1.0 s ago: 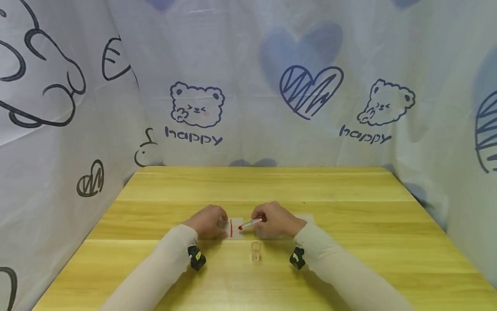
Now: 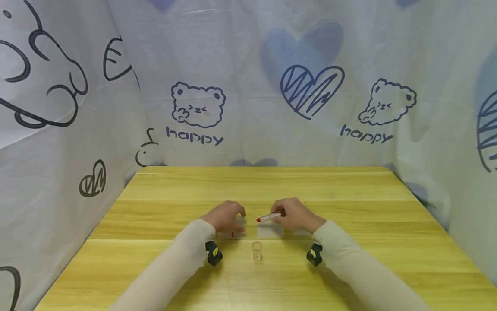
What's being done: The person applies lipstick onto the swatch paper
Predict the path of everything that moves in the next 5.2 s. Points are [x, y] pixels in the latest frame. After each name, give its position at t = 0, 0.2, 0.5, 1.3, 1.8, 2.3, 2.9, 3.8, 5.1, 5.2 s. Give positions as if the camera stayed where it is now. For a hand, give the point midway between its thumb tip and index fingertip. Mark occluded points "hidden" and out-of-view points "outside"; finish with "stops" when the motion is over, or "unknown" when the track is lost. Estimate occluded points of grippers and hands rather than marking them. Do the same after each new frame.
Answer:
red lipstick in silver tube: [270, 216] [273, 216] [277, 215] [281, 215] [280, 216] [280, 216] [280, 219] [280, 225] stops
left hand: [245, 219] [248, 220] [253, 221] [261, 224] stops
right hand: [268, 214] [271, 213] [275, 213] [278, 212] [277, 212] [276, 213] [277, 216] [279, 221] stops

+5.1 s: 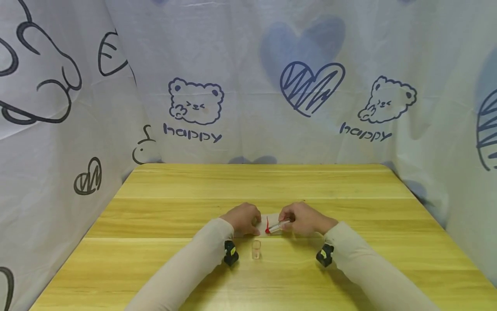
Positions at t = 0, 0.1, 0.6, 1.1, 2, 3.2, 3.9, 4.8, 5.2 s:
red lipstick in silver tube: [279, 226] [279, 226] [286, 220] [296, 214] [312, 211] [312, 215] [315, 223] stops
left hand: [258, 225] [258, 225] [264, 223] [273, 221] [289, 228] [289, 233] stops
right hand: [277, 222] [278, 221] [285, 216] [294, 212] [309, 209] [308, 211] [312, 218] stops

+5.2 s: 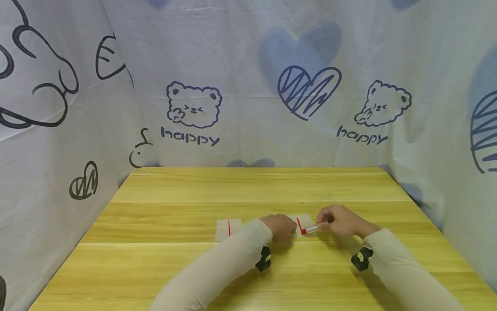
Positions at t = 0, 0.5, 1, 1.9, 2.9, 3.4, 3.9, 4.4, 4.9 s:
red lipstick in silver tube: [315, 228] [312, 219] [302, 216] [275, 217] [266, 214] [265, 213] [268, 214] stops
left hand: [287, 236] [287, 224] [282, 210] [269, 208] [264, 206] [262, 206] stops
right hand: [312, 222] [311, 215] [302, 213] [274, 212] [267, 211] [265, 210] [266, 213] [266, 215] [269, 209]

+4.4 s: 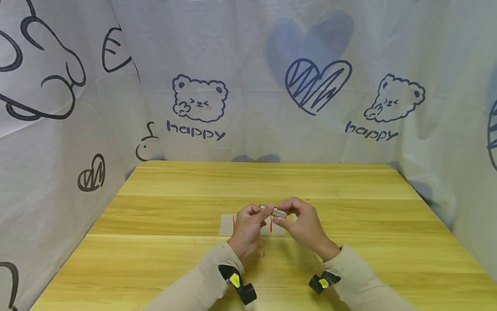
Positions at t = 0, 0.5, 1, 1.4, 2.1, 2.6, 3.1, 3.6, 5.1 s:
red lipstick in silver tube: [274, 212] [274, 208] [274, 210] [276, 208] [286, 211] [288, 217] [288, 219] [288, 217] [280, 227]
clear lipstick cap: [261, 249] [261, 249] [261, 249] [261, 249] [261, 249] [261, 249] [260, 248] [261, 249] [263, 229]
left hand: [264, 207] [265, 204] [265, 204] [267, 205] [267, 210] [260, 239] [257, 247] [257, 246] [265, 227]
right hand: [272, 211] [274, 205] [275, 205] [276, 205] [286, 209] [289, 214] [289, 215] [289, 214] [281, 222]

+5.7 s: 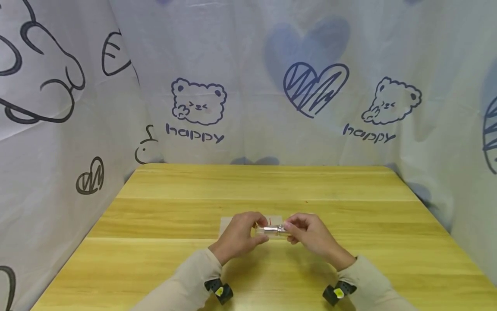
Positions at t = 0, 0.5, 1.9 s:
red lipstick in silver tube: [279, 229] [279, 231] [308, 214]
clear lipstick cap: [265, 230] [267, 231] [305, 204]
left hand: [265, 228] [267, 230] [239, 222]
right hand: [280, 222] [279, 222] [303, 212]

